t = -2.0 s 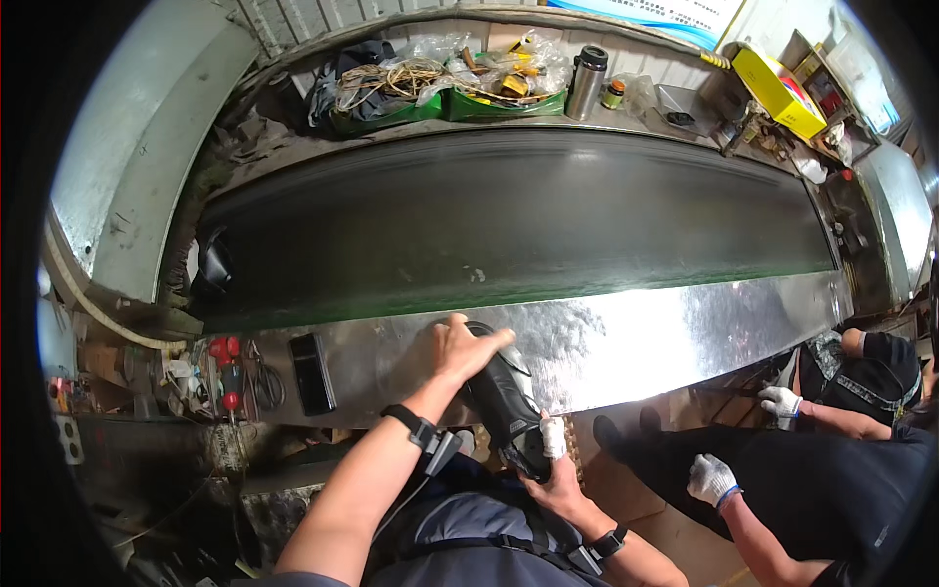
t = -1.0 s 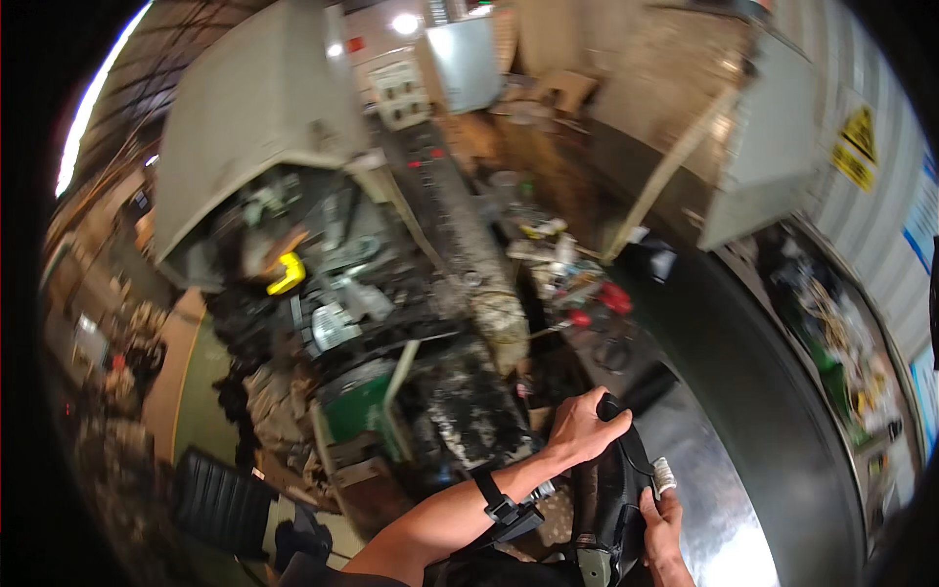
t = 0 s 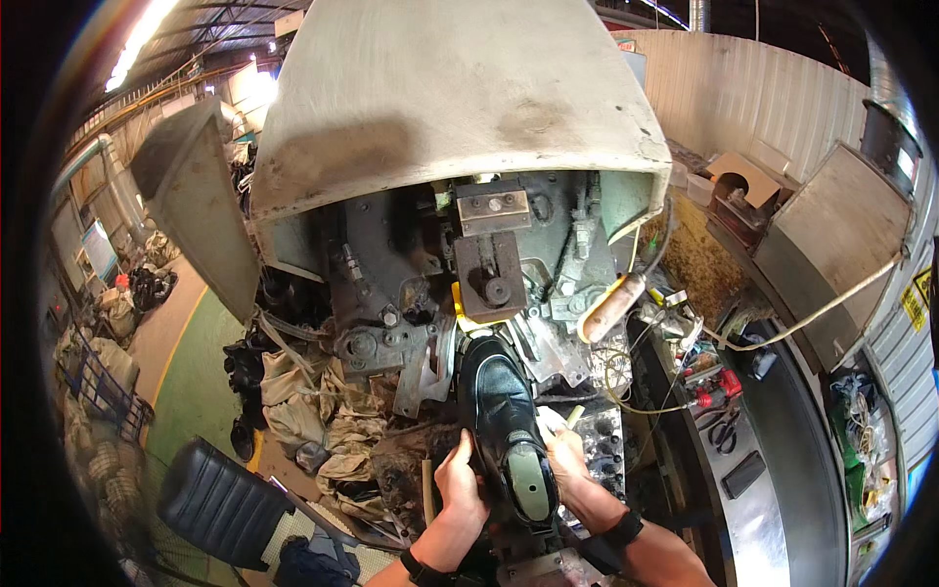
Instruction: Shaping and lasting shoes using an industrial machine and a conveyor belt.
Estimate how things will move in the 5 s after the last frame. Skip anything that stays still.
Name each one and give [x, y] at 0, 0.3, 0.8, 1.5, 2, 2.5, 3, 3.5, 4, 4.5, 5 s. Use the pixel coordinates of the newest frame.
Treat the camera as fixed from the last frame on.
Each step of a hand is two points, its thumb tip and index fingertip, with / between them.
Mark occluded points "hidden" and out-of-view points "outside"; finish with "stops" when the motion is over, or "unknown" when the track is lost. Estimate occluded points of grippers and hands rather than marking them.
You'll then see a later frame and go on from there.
left hand: [466, 434]/[482, 434] [467, 431]/[485, 430] [470, 431]/[488, 430] [466, 433]/[488, 428] [469, 428]/[494, 425] [386, 504]/[397, 512] [377, 503]/[374, 499] [677, 585]/[696, 541] outside [741, 575]/[747, 557] [722, 492]/[737, 484]
right hand: [534, 421]/[527, 412] [533, 416]/[529, 410] [536, 411]/[535, 406] [535, 412]/[529, 409] [544, 424]/[536, 416] [614, 438]/[600, 445] [653, 479]/[637, 481] outside/[677, 586] outside outside outside

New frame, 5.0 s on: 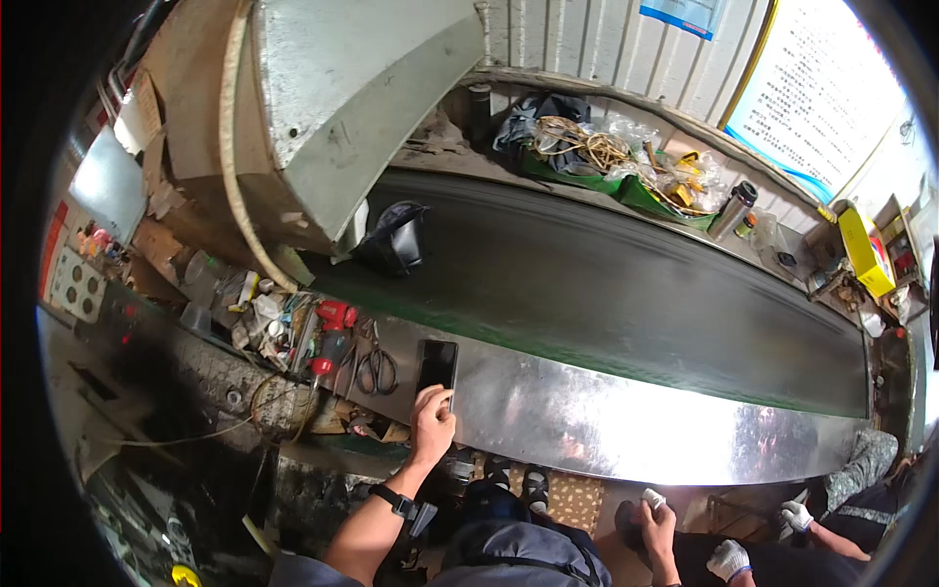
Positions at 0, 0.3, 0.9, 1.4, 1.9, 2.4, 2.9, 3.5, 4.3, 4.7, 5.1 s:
black leather shoe on green last: outside outside outside outside outside [311, 579] [469, 501] [707, 402] [794, 371] stops
black leather shoe upper: [393, 238] [393, 238] [393, 238] [393, 238] [393, 238] [393, 238] [393, 238] [393, 238] [433, 247] [603, 375] [646, 412]
green shoe last with white insole: [352, 230] [352, 230] [352, 230] [352, 230] [352, 230] [352, 230] [352, 230] [352, 230] [352, 230] [407, 212] [385, 244]
left hand: [445, 411]/[448, 391] [440, 407]/[416, 377] [347, 431]/[332, 411] [265, 585]/outside outside outside [384, 535]/[385, 509] [539, 446]/[537, 438] [444, 272]/[428, 239] [441, 245]/[423, 223] [386, 280]/[369, 242]
right hand: [644, 503]/[642, 501] [643, 507]/[647, 498] [637, 447]/[652, 429] [547, 374]/[536, 365] [397, 416]/[388, 419] [501, 417]/[494, 415] [542, 466]/[526, 396] [741, 396]/[757, 373] [621, 426]/[622, 408] [628, 408]/[638, 397] [676, 451]/[678, 440]

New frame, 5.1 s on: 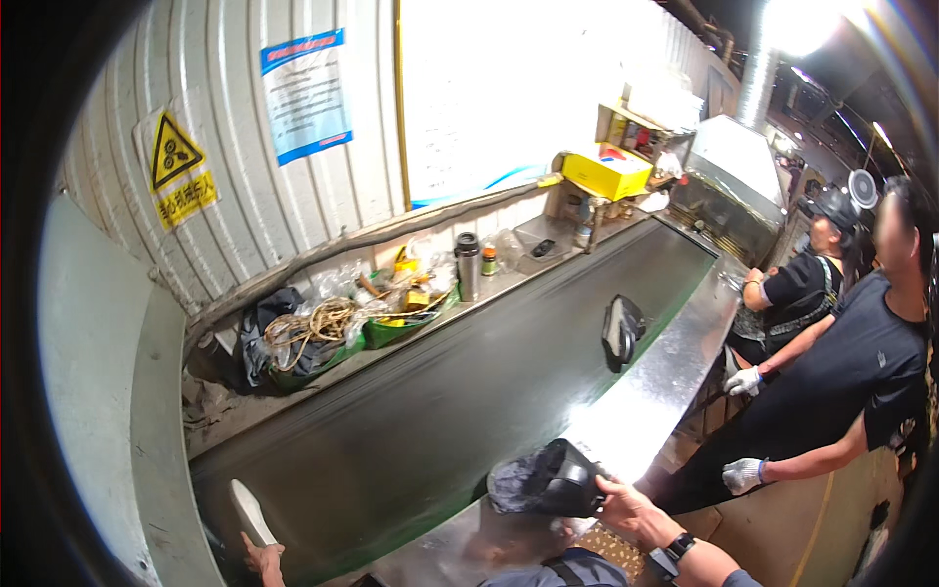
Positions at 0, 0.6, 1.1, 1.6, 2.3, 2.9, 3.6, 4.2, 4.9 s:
black leather shoe upper: [546, 481] [571, 478] [528, 541] [545, 548] outside hidden hidden hidden hidden
green shoe last with white insole: [254, 518] [514, 539] [553, 553] [586, 563] outside hidden hidden hidden hidden
left hand: [281, 550]/[242, 529] [563, 567]/[568, 555] [468, 513]/[471, 520] [504, 514]/[471, 526] outside unknown
right hand: [596, 484]/[592, 468] [616, 491]/[617, 463] [587, 580]/[580, 570] [599, 574]/[580, 538] outside unknown

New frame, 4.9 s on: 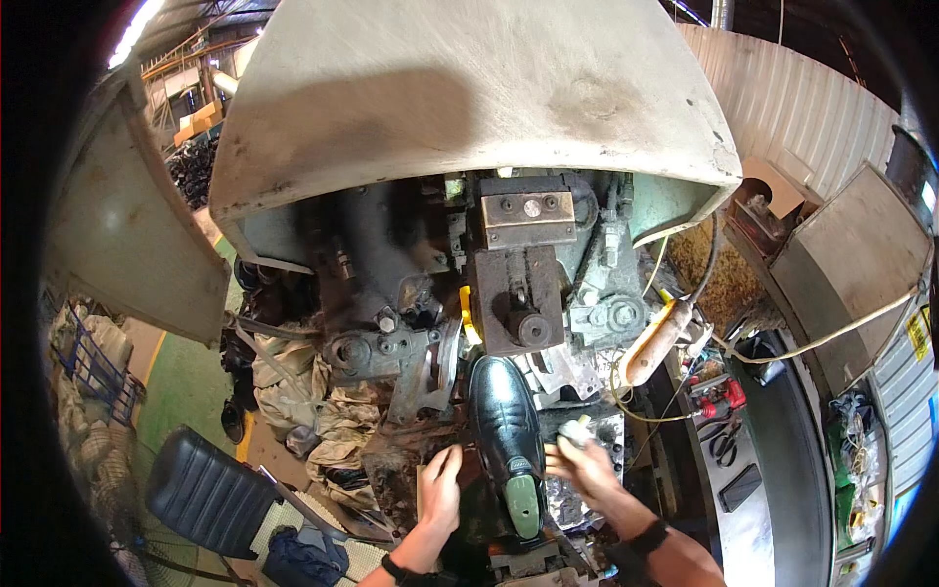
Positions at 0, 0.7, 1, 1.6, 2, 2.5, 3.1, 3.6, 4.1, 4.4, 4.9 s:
left hand: [455, 453]/[463, 448] [371, 493]/[380, 491] [403, 521]/[419, 524] [637, 571]/[640, 549] [685, 582]/[693, 565] [709, 505]/[726, 482] [715, 495]/[719, 477] [688, 444]/[686, 429] [443, 435]/[448, 398] [398, 420]/[399, 371] [542, 477]/[536, 438]
right hand: [564, 439]/[556, 438] outside outside outside/[708, 586] outside outside outside outside outside outside outside

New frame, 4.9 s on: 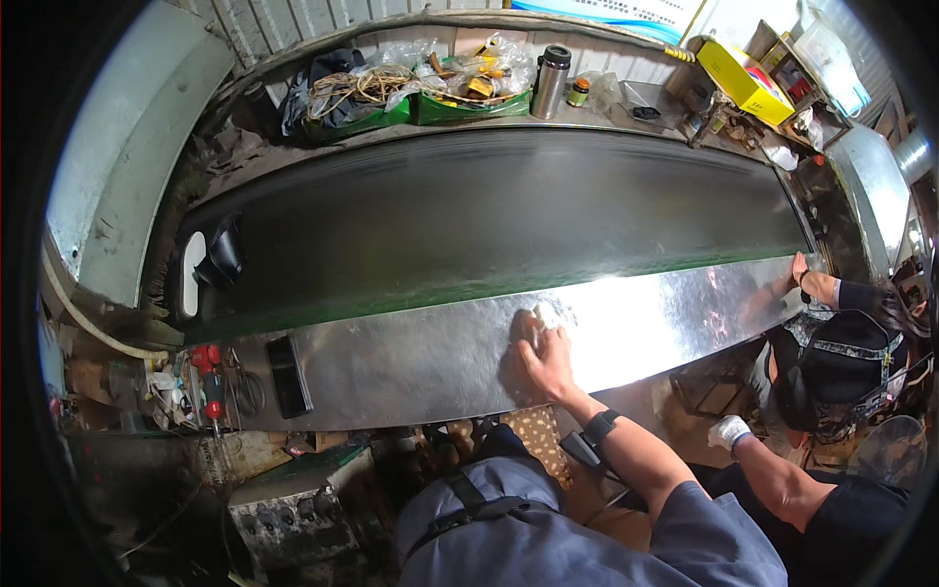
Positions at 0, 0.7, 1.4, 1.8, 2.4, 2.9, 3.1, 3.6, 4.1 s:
black leather shoe upper: hidden [362, 454] [688, 244] [676, 246] [676, 246] hidden hidden hidden hidden
black leather shoe upper: [223, 254] [223, 254] [223, 254] [223, 254] [223, 254] [223, 254] [223, 254] [244, 239] [353, 278]
left hand: outside [315, 449]/[338, 432] [385, 310]/[389, 303] [355, 265]/[356, 263] [340, 278]/[338, 269] [343, 281]/[342, 278] [309, 305]/[308, 285] [282, 266]/[262, 233] [165, 227]/[186, 192]
right hand: [523, 342]/[530, 328] [435, 346]/[421, 326] [646, 247]/[656, 237] [372, 449]/[376, 396] [323, 452]/[350, 394] [325, 452]/[336, 396] [347, 402]/[360, 357] [399, 308]/[411, 278] [439, 320]/[441, 300]

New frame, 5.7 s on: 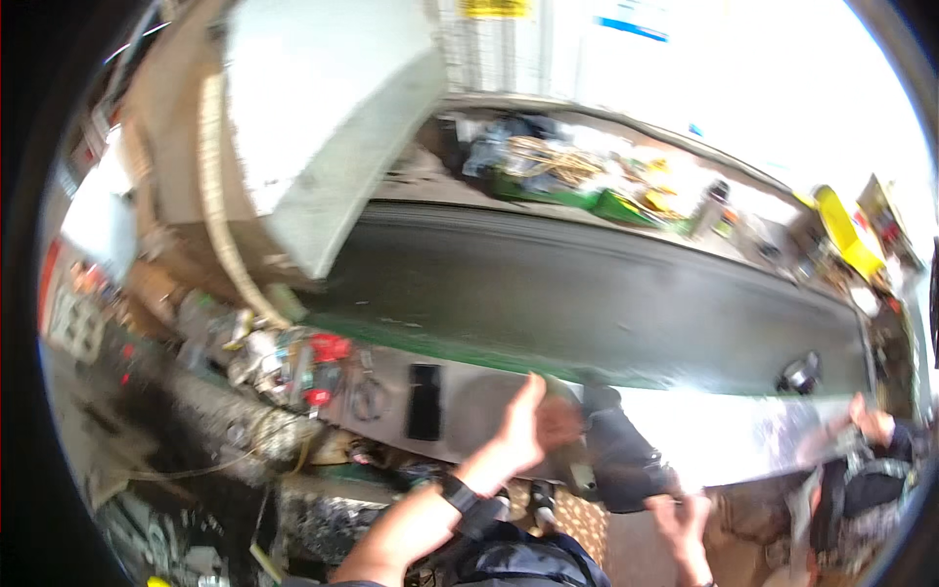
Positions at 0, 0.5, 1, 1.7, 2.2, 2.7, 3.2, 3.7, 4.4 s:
black leather shoe upper: [619, 448] [579, 442] [577, 459] outside outside outside outside outside outside
green shoe last with white insole: [569, 448] [581, 483] [590, 511] hidden hidden outside outside outside outside
left hand: [552, 395]/[569, 410] [556, 378]/[543, 386] [564, 417]/[526, 405] [309, 581]/[307, 576] outside outside outside outside outside
right hand: [657, 499]/[666, 485] [567, 512]/[613, 468] [583, 527]/[594, 487] [407, 586]/[400, 549] outside outside outside/[253, 585] stops

